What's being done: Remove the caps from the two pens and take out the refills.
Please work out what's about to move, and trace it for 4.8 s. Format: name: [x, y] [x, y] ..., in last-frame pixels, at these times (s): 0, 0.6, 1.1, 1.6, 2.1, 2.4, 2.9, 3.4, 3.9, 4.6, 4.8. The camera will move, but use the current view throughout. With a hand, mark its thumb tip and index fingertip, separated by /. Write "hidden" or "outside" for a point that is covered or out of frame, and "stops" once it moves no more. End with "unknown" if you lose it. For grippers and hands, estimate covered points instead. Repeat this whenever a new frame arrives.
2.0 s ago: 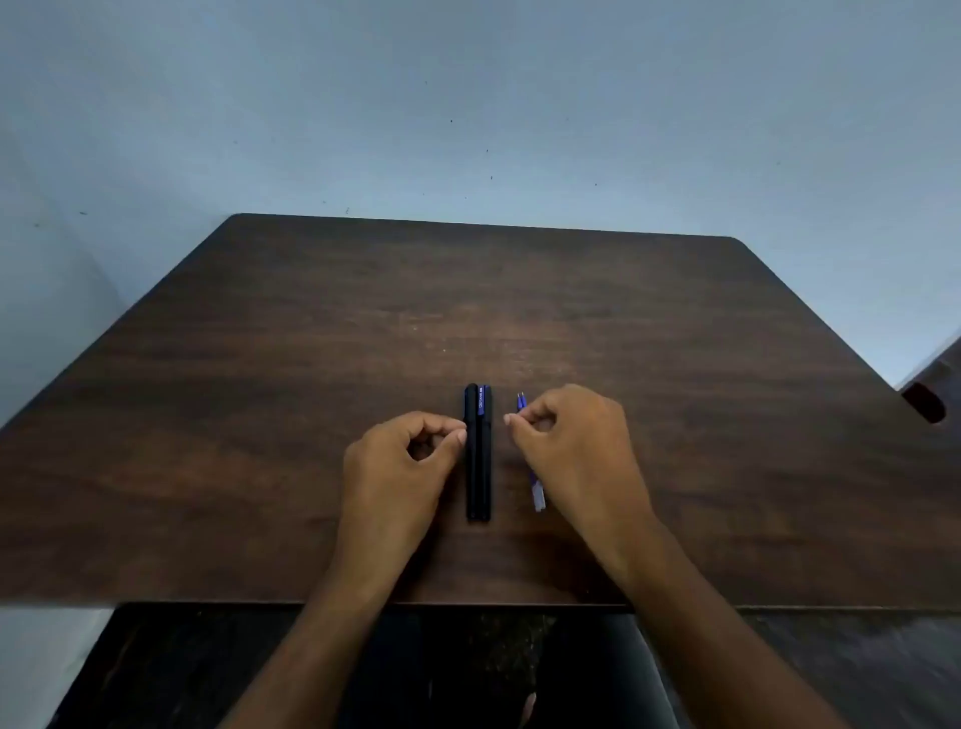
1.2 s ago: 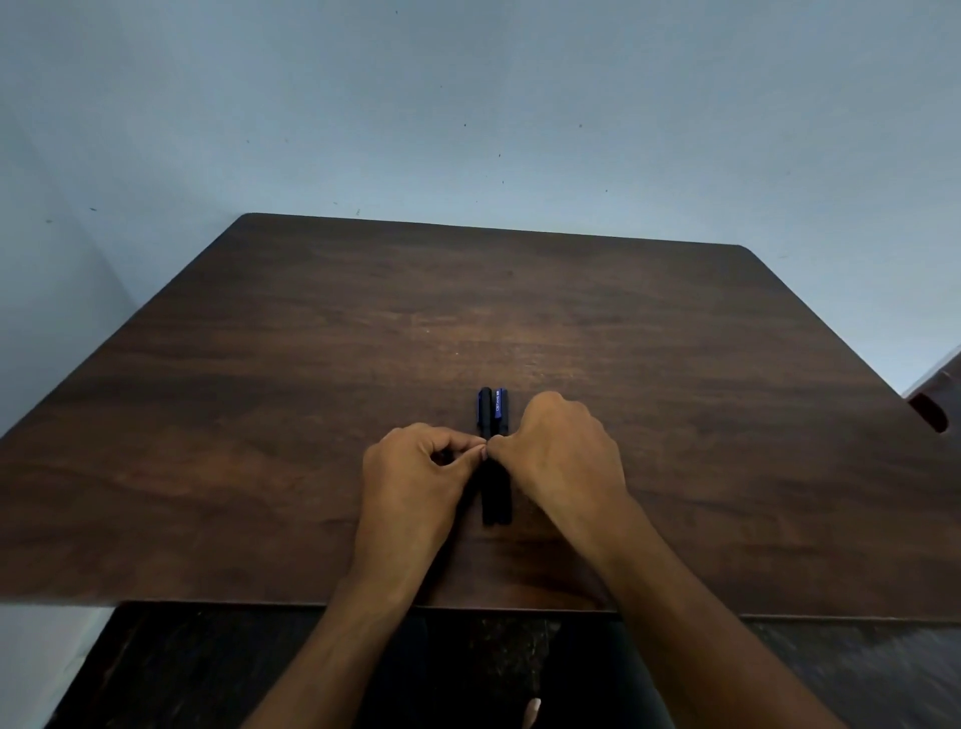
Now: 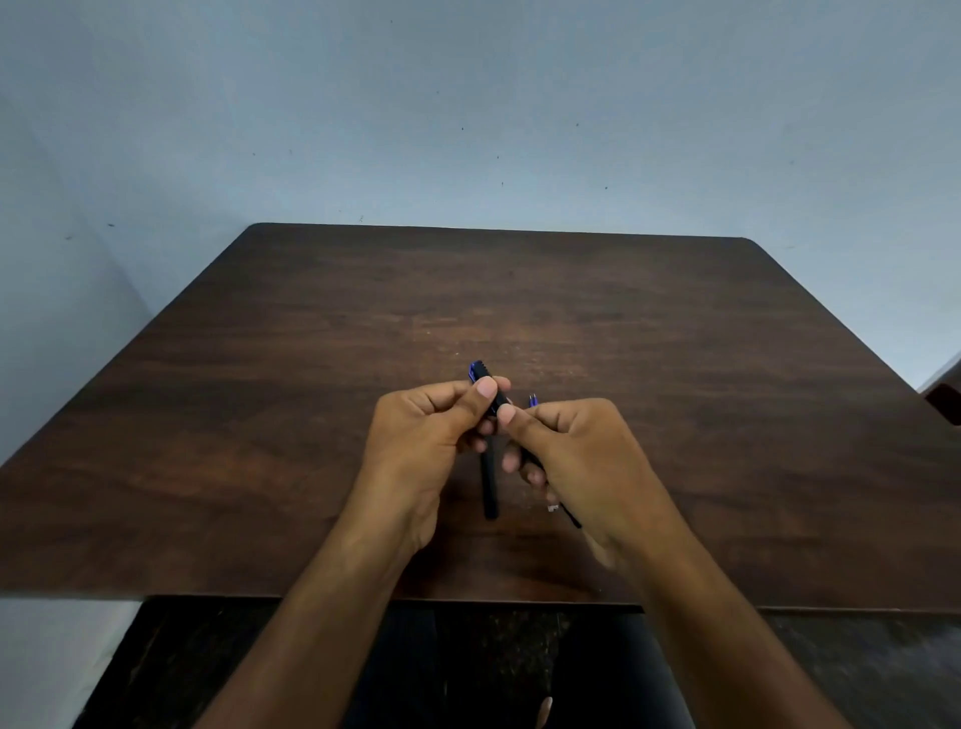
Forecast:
black pen barrel: [530, 455] [506, 413] [507, 414] [522, 415] [556, 437] [565, 438] [547, 451] [539, 459] [534, 460] stops
black pen cap with blue clip: [483, 379] [478, 378] [478, 380] [484, 378] [487, 371] [487, 364] [435, 391] [436, 399] hidden hidden hidden
black pen grip with blue tip: hidden hidden hidden hidden hidden [532, 401] [510, 400] [496, 408] [491, 410] [479, 393] [476, 392]
left hand: [490, 388]/[505, 392] [498, 372]/[511, 382] [498, 377]/[512, 384] [501, 376]/[513, 381] [494, 366]/[513, 374] [492, 357]/[504, 358] [451, 377]/[425, 368] [454, 396]/[431, 390] [441, 391]/[420, 388] [469, 388]/[487, 376] [465, 387]/[481, 380]
right hand: [501, 403]/[491, 451] [499, 394]/[499, 456] [500, 397]/[500, 453] [530, 411]/[547, 473] [559, 407]/[556, 466] [561, 414]/[549, 458] [536, 422]/[522, 463] [523, 429]/[507, 450] [515, 432]/[504, 456] [500, 414]/[478, 433] [499, 414]/[478, 436]

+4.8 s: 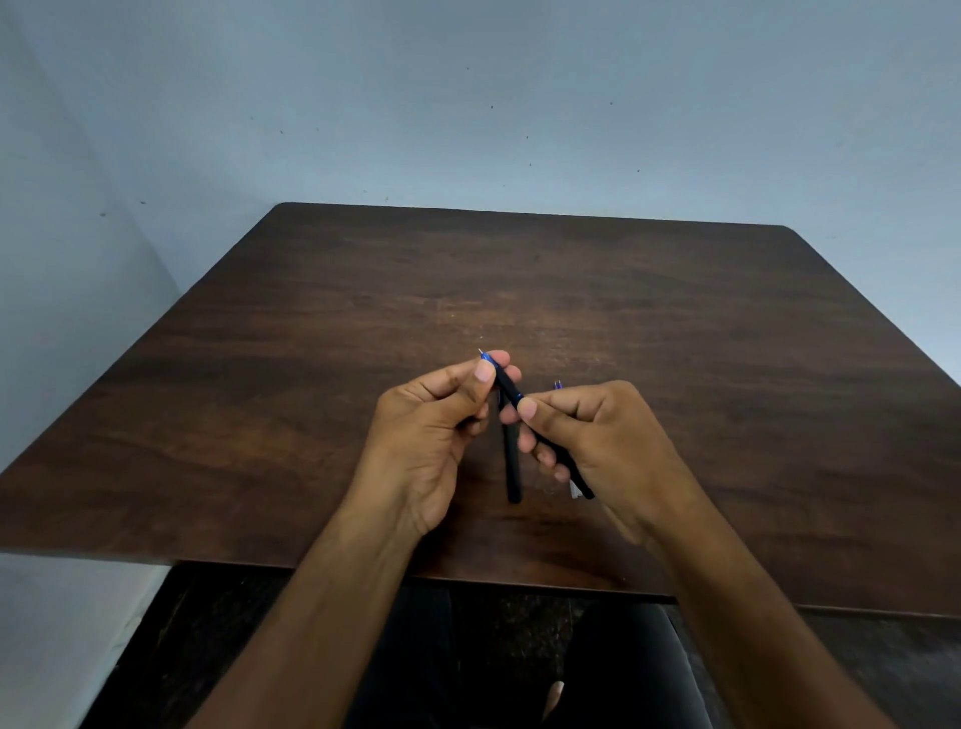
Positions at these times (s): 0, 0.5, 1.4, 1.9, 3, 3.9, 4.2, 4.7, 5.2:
black pen barrel: [559, 452] [557, 415] [551, 414] [555, 412] [550, 415] [546, 413] [548, 415] [557, 416] [556, 419]
black pen grip with blue tip: [503, 377] [497, 379] [485, 377] [489, 375] [483, 379] [468, 370] [441, 349] [443, 423] [447, 433]
left hand: [493, 371]/[508, 365] [494, 378]/[507, 364] [497, 359]/[480, 375] [483, 381]/[494, 362] [493, 375]/[488, 373] [474, 358]/[472, 363] [444, 337]/[445, 346] [462, 418]/[444, 421] [469, 436]/[441, 431]
right hand: [525, 400]/[504, 422] [521, 397]/[515, 427] [510, 402]/[499, 420] [514, 396]/[504, 419] [510, 403]/[495, 403] [505, 406]/[492, 386] [511, 409]/[496, 391] [518, 408]/[502, 393] [517, 412]/[504, 394]

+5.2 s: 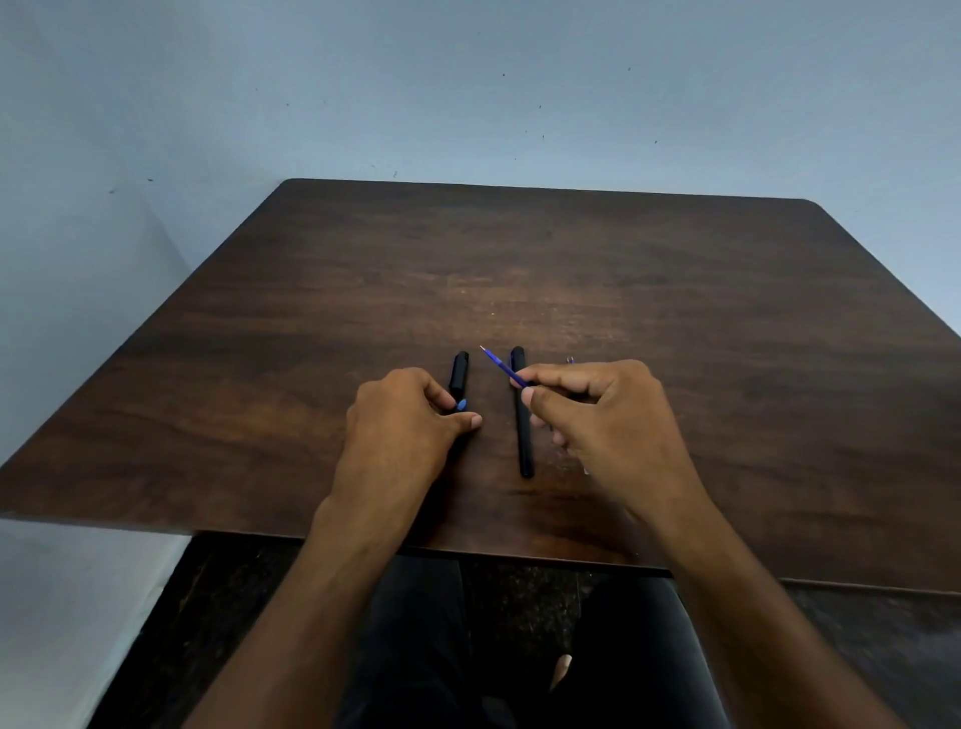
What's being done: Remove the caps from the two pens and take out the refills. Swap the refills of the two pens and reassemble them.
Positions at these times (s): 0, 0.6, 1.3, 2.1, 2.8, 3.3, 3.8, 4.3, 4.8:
black pen barrel: [571, 394] [570, 394] [569, 390] [578, 391] [566, 393] [549, 395] [547, 397] [553, 396] [562, 417]
blue pen refill: [503, 365] [502, 366] [501, 359] [501, 349] [432, 303] [393, 404] [390, 416] [386, 417] [405, 374]
left hand: [482, 412]/[453, 407] [485, 409]/[447, 398] [498, 369]/[492, 361] [505, 350]/[509, 351] [407, 271]/[406, 270] [415, 356]/[394, 365] [418, 379]/[369, 383] [413, 377]/[367, 381] [471, 347]/[453, 355]
right hand: [531, 387]/[518, 369] [529, 388]/[515, 372] [527, 379]/[514, 361] [535, 379]/[524, 370] [536, 385]/[517, 375] [519, 388]/[504, 380] [517, 388]/[501, 381] [523, 387]/[506, 383] [535, 366]/[527, 372]

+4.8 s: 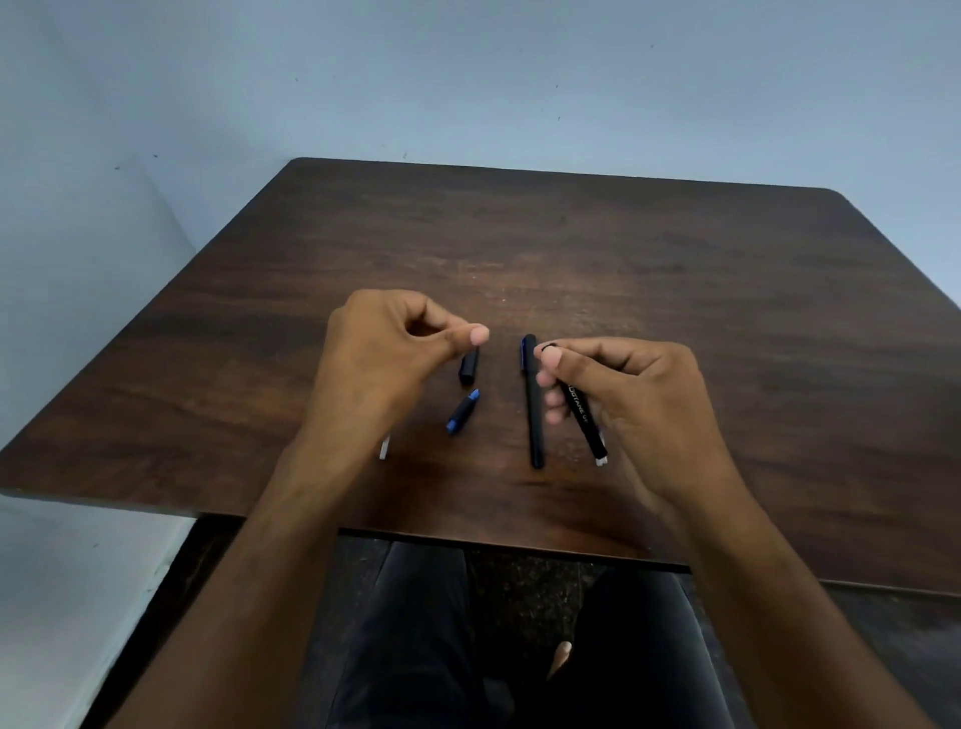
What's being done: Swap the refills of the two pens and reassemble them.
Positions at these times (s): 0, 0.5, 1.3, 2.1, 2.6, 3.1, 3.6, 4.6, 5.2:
black pen barrel: [578, 406] [589, 388] [548, 376] [543, 381] [527, 396] [527, 398] [526, 397] [521, 399] [475, 371]
blue pen refill: [580, 351] [580, 351] [580, 351] [611, 406] [639, 347] [647, 313] [617, 333] [596, 354] [544, 317]
left hand: [485, 332]/[466, 339] [604, 375]/[594, 359] [566, 387]/[553, 354] [554, 395]/[543, 365] [537, 408]/[534, 378] [538, 412]/[534, 382] [537, 407]/[534, 377] [532, 410]/[531, 381] [481, 376]/[489, 346]
right hand: [552, 353]/[542, 358] [597, 334]/[591, 336] [580, 377]/[602, 399] [586, 385]/[614, 375] [624, 329]/[636, 347] [637, 312]/[639, 325] [598, 343]/[600, 363] [608, 329]/[602, 348] [562, 320]/[558, 337]

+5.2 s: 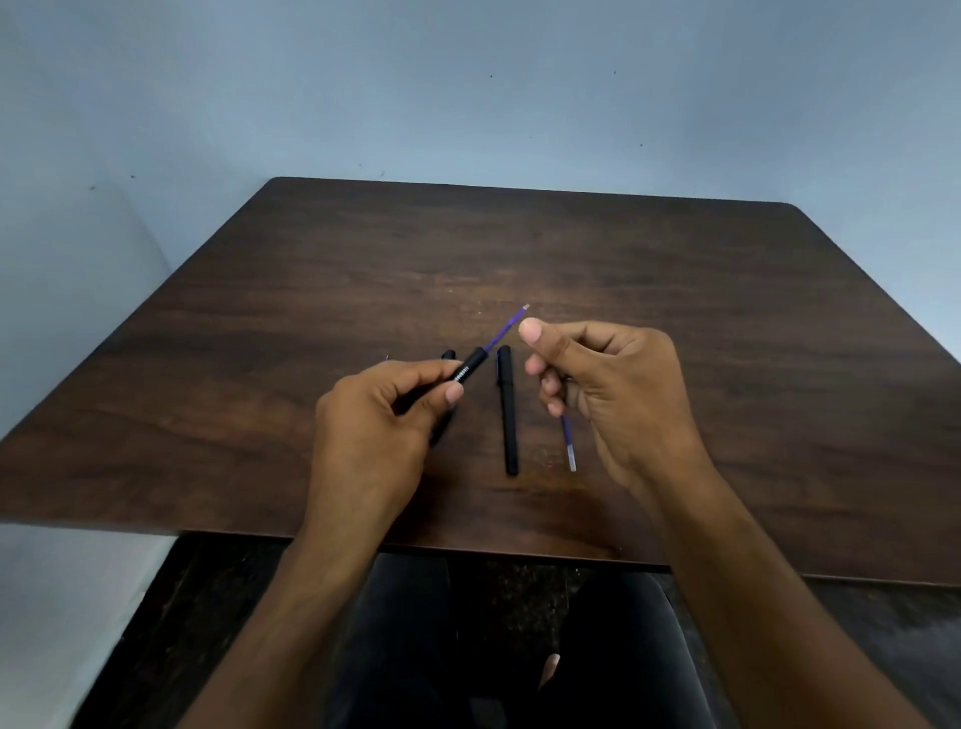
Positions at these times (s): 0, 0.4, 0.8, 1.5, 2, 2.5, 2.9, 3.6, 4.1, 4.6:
black pen barrel: [447, 382] [394, 367] [397, 377] [432, 380] [440, 382] [437, 379] [448, 382] [464, 390] [468, 396] [458, 389]
black pen grip with blue tip: [440, 430] [440, 430] [434, 431] [561, 346] [559, 353] [563, 353] [552, 359] [533, 376] [533, 384] [515, 377]
blue pen refill: [506, 328] [459, 324] [464, 341] [493, 359] [500, 364] [499, 362] [500, 370] hidden hidden hidden
left hand: [453, 386]/[460, 357] [400, 370]/[403, 339] [401, 376]/[410, 349] [425, 388]/[438, 358] [432, 388]/[452, 353] [429, 386]/[444, 357] [437, 387]/[456, 359] [449, 396]/[468, 372] [452, 404]/[476, 379] [441, 397]/[464, 372]
right hand: [528, 330]/[525, 347] [457, 413]/[436, 395] [427, 431]/[413, 416] [544, 351]/[540, 330] [536, 362]/[526, 337] [544, 360]/[536, 340] [531, 372]/[521, 348] [509, 393]/[507, 362] [505, 375]/[520, 400] [529, 383]/[525, 368]

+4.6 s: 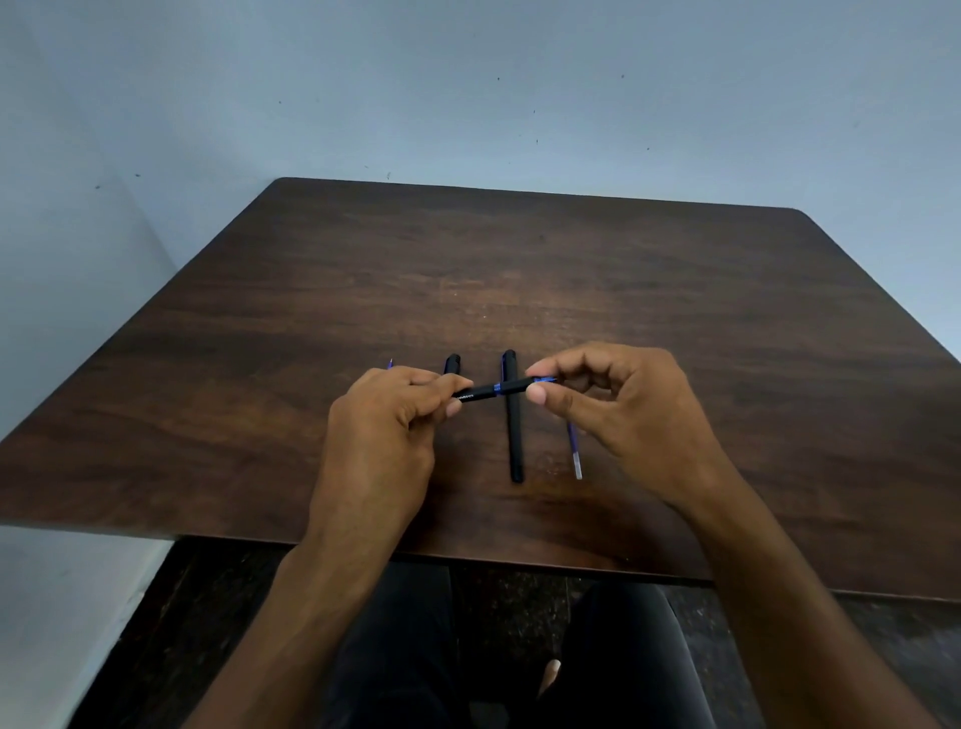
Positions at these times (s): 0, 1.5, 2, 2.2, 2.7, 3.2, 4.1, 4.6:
right hand: [536, 390]/[532, 376] [533, 390]/[534, 380] [533, 407]/[535, 364] [541, 391]/[538, 383] [544, 397]/[547, 360] [537, 398]/[542, 360] [537, 401]/[540, 384] [523, 387]/[527, 371]

